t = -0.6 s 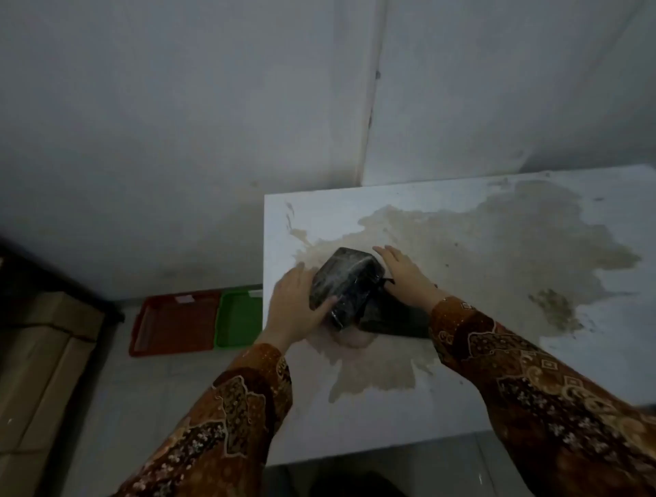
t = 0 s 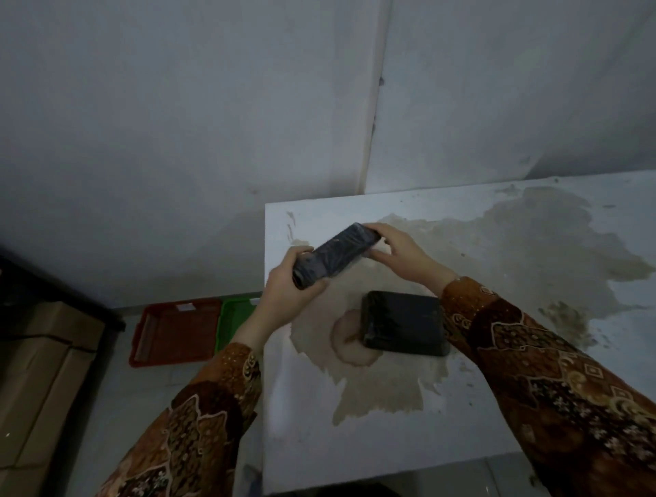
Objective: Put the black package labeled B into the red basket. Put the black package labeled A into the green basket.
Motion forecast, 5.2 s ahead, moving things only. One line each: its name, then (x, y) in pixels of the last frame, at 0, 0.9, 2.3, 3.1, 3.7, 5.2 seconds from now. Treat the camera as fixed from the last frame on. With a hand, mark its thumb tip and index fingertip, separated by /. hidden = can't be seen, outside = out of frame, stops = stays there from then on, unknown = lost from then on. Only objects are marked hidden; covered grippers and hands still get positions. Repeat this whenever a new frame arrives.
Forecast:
black package labeled B: (335, 255) (324, 272) (111, 336) (169, 336) (177, 332) (177, 332)
left hand: (330, 278)/(317, 252) (294, 243)/(293, 235) (64, 324)/(72, 324) (149, 337)/(152, 334) (166, 334)/(160, 324) (374, 342)/(373, 302)
right hand: (362, 252)/(360, 229) (365, 248)/(366, 229) (117, 335)/(153, 309) (182, 334)/(189, 328) (187, 338)/(198, 329) (427, 350)/(450, 328)

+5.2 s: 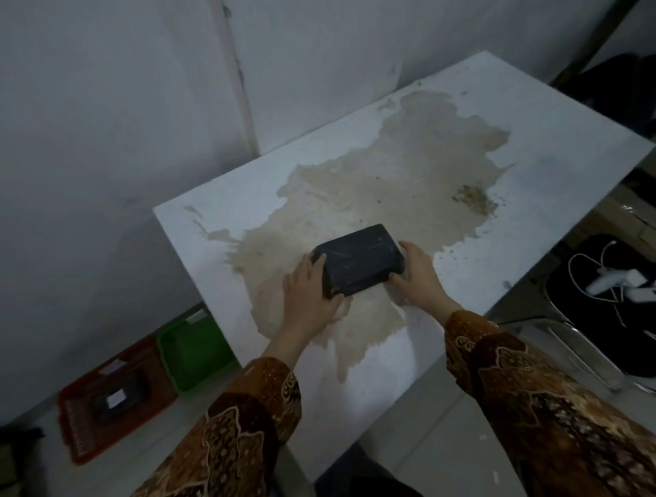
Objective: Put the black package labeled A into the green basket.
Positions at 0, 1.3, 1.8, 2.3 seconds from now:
black package labeled A: (358, 260) (210, 277) (19, 410) (146, 364)
left hand: (342, 292)/(323, 256) (186, 266)/(183, 267) (14, 401)/(18, 402) (137, 378)/(134, 379)
right hand: (389, 275)/(398, 246) (250, 228)/(255, 230) (91, 350)/(103, 351) (179, 351)/(195, 342)

